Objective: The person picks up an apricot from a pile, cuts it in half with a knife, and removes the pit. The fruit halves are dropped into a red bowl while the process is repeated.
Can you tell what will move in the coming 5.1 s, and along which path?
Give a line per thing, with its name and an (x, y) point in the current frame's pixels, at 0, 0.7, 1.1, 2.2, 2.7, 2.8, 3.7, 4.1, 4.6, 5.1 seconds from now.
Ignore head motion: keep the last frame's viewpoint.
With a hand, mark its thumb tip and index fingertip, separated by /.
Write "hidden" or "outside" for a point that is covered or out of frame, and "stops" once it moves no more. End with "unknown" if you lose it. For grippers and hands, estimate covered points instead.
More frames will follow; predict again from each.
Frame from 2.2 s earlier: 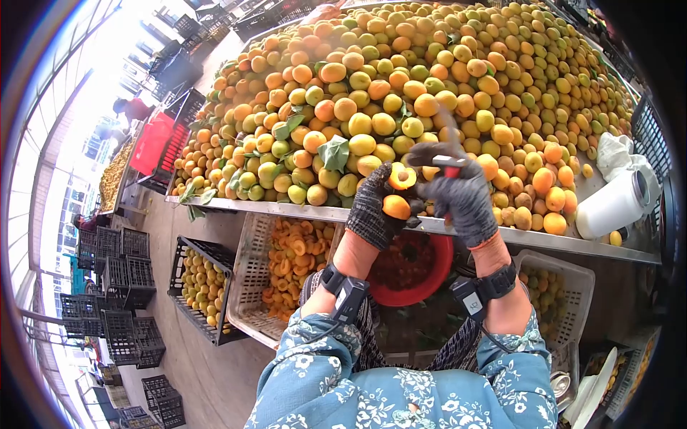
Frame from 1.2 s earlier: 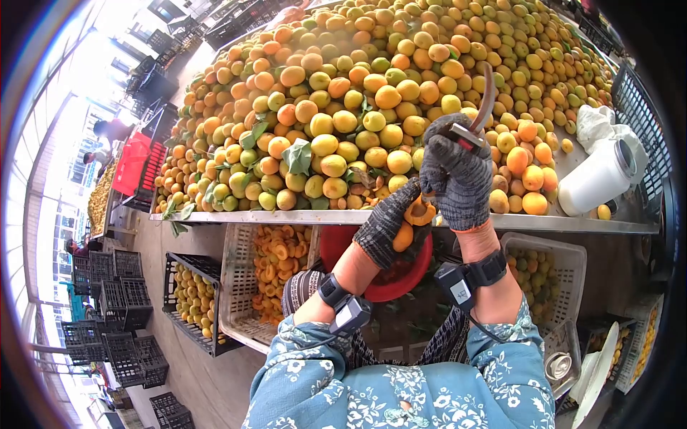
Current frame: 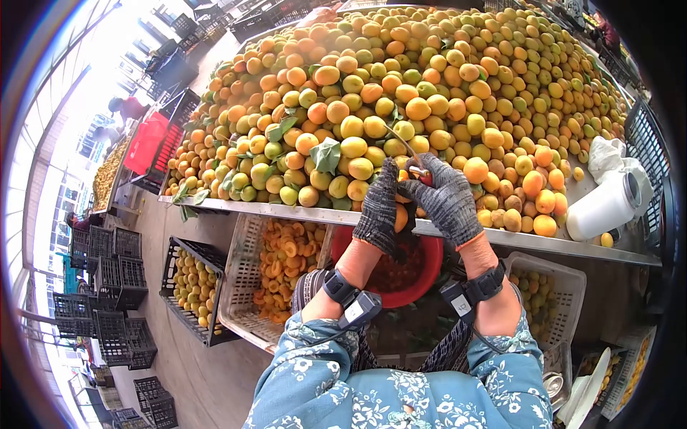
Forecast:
curved knife with red handle: (419, 167) (409, 193) (509, 149) (562, 163) (484, 159) (460, 166) (401, 178) (396, 181) (397, 184) (394, 179)
halved orange apricot: (400, 212) (264, 235) hidden hidden hidden hidden hidden hidden hidden hidden
yellow-orange apricot: (476, 169) (476, 169) (476, 169) (487, 166) (424, 172) (408, 167) (378, 161) (367, 165) (381, 166) (387, 159)
left hand: (385, 159)/(406, 161) (250, 208)/(263, 218) (375, 183)/(372, 170) (488, 183)/(476, 154) (425, 189)/(421, 156) (417, 181)/(405, 153) (389, 169)/(389, 148) (367, 162)/(376, 142) (381, 158)/(386, 152) (376, 153)/(390, 151)
right hand: (403, 184)/(409, 165) (400, 211)/(403, 199) (487, 144)/(485, 143) (543, 153)/(540, 152) (463, 162)/(461, 161) (445, 172)/(446, 170) (396, 185)/(398, 172) (388, 191)/(390, 172) (391, 189)/(395, 180) (391, 188)/(395, 177)

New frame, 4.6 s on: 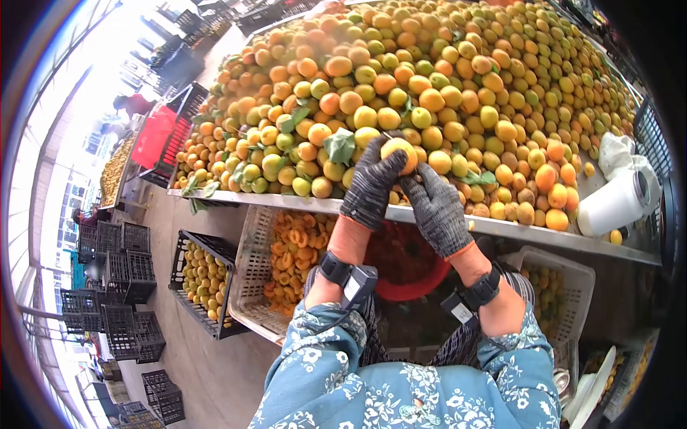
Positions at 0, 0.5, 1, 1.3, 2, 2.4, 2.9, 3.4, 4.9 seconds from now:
curved knife with red handle: (413, 175) (411, 170) (420, 163) (417, 170) (403, 178) (405, 172) (415, 171) (407, 172) (441, 150)
yellow-orange apricot: (399, 157) (407, 150) (417, 155) (403, 154) (391, 163) (392, 157) (401, 156) (392, 156) (427, 187)
left hand: (398, 149)/(402, 142) (393, 144)/(406, 142) (396, 143)/(412, 147) (384, 141)/(395, 139) (380, 146)/(391, 146) (377, 145)/(388, 144) (386, 144)/(404, 148) (374, 139)/(392, 142) (420, 167)/(431, 165)
right hand: (407, 180)/(411, 171) (408, 179)/(412, 168) (413, 178)/(419, 171) (410, 182)/(417, 169) (393, 186)/(396, 180) (398, 193)/(401, 179) (408, 184)/(414, 166) (401, 186)/(410, 169) (436, 173)/(426, 164)

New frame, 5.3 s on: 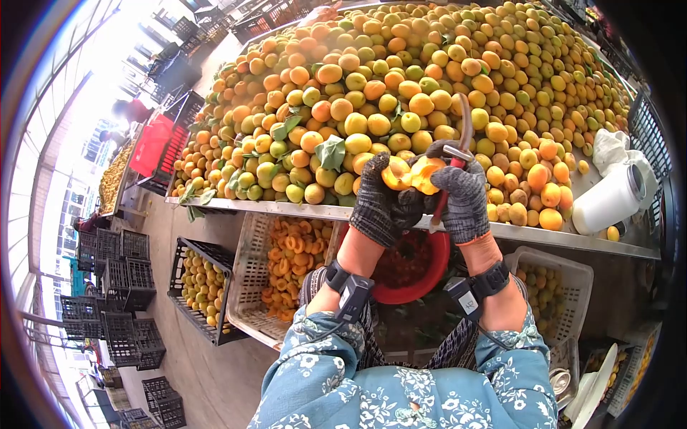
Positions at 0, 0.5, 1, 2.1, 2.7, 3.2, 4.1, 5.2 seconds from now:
curved knife with red handle: (459, 152) (433, 173) (515, 156) (511, 145) (459, 147) (434, 173) (473, 150) (400, 174)
yellow-orange apricot: (412, 174) (402, 202) (445, 222) (444, 223) (422, 203) (361, 188) hidden hidden
blushed orange apricot: (322, 112) (322, 112) (322, 112) (322, 112) (322, 112) (322, 112) (320, 109) (360, 143)
left hand: (378, 150)/(420, 163) (385, 157)/(415, 157) (432, 191)/(444, 189) (439, 185)/(451, 184) (417, 179)/(421, 173) (337, 157)/(355, 169) (322, 115)/(313, 100) (345, 146)/(359, 128)
right hand: (440, 169)/(436, 146) (412, 190)/(408, 169) (514, 132)/(504, 136) (493, 138)/(485, 150) (433, 162)/(434, 156) (415, 191)/(412, 191) (453, 158)/(450, 159) (404, 178)/(397, 189)

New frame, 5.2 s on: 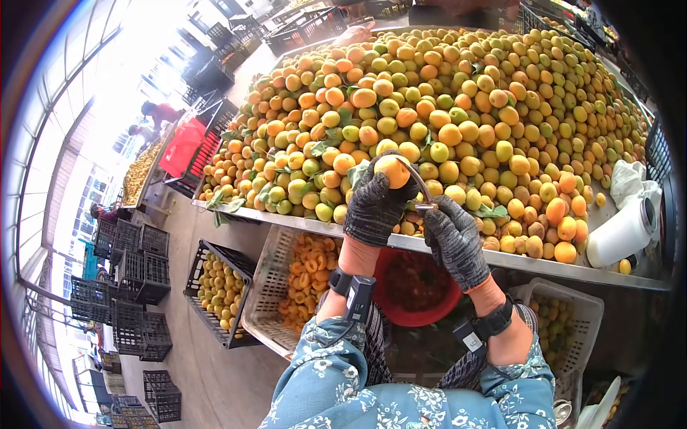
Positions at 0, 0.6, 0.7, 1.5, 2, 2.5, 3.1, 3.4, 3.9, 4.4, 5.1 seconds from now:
curved knife with red handle: (427, 205) (428, 200) (428, 201) (424, 200) (427, 206) (426, 207) (429, 207) (426, 205) (418, 208) (468, 182) (460, 190)
blushed orange apricot: (392, 172) (410, 185) (409, 185) (411, 183) (408, 183) (413, 190) (420, 194) (415, 191) (412, 193) (406, 191) (435, 221)
left hand: (379, 174)/(392, 157) (407, 186)/(418, 172) (403, 182)/(415, 169) (395, 173)/(411, 173) (388, 169)/(407, 172) (399, 172)/(410, 176) (403, 173)/(418, 183) (400, 169)/(414, 176) (397, 176)/(411, 175) (389, 173)/(402, 179) (420, 185)/(443, 192)
right hand: (431, 209)/(423, 218) (427, 205)/(420, 202) (428, 207)/(419, 202) (418, 215)/(417, 203) (424, 221)/(425, 209) (422, 219)/(427, 209) (426, 215)/(430, 201) (424, 218)/(428, 202) (414, 217)/(413, 207) (453, 201)/(455, 190) (460, 213)/(455, 192)

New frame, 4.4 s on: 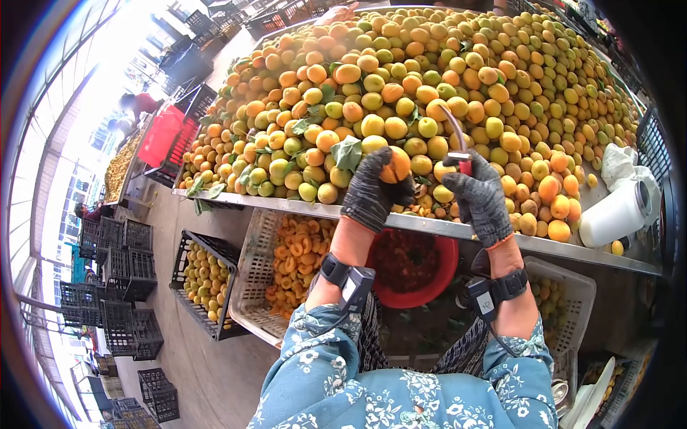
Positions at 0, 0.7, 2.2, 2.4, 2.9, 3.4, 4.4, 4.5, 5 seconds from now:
curved knife with red handle: (462, 156) (454, 163) (510, 149) (505, 147) (485, 147) (406, 176) (426, 226) (425, 235) (431, 233)
blushed orange apricot: (395, 165) (428, 197) (445, 214) (435, 214) (415, 204) (394, 198) hidden hidden hidden
yellow apricot: hidden hidden hidden hidden hidden hidden hidden (325, 140) (324, 125)
left hand: (377, 147)/(390, 154) (410, 159)/(434, 167) (444, 187)/(450, 196) (430, 181)/(444, 196) (420, 198)/(422, 188) (393, 171)/(398, 170) (306, 158)/(302, 138) (320, 145)/(319, 126) (336, 135)/(319, 116)
right hand: (447, 176)/(447, 165) (455, 187)/(449, 166) (483, 145)/(482, 151) (486, 140)/(480, 151) (478, 133)/(465, 148) (386, 191)/(391, 176) (409, 245)/(410, 239) (410, 256)/(410, 244) (419, 255)/(418, 245)

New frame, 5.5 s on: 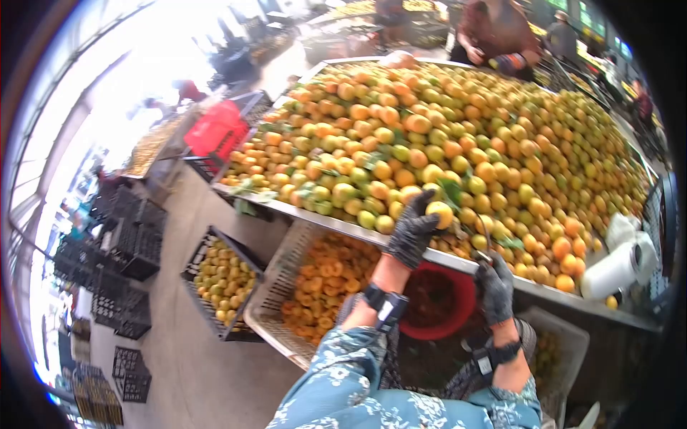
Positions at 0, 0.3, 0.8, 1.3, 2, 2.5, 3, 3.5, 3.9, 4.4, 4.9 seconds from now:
curved knife with red handle: (485, 254) (481, 251) (476, 256) (470, 254) (471, 257) (473, 254) (471, 256) (478, 252) (470, 263) (472, 254) (495, 248)
yellow apricot: (439, 214) (453, 224) (462, 230) (461, 238) (468, 233) (469, 232) (464, 240) (472, 238) (470, 245) (471, 242) (482, 261)
left hand: (437, 214)/(434, 191) (454, 229)/(459, 212) (459, 235)/(470, 216) (466, 239)/(471, 227) (460, 221)/(479, 233) (463, 222)/(472, 221) (460, 221)/(468, 226) (477, 233)/(479, 229) (464, 225)/(471, 231) (473, 232)/(479, 236) (488, 254)/(491, 251)
right hand: (484, 262)/(479, 258) (481, 257)/(474, 258) (475, 263)/(470, 262) (469, 260)/(470, 251) (465, 265)/(467, 257) (470, 264)/(470, 254) (468, 267)/(474, 253) (472, 264)/(478, 252) (467, 267)/(477, 256) (468, 258)/(466, 251) (476, 270)/(487, 243)

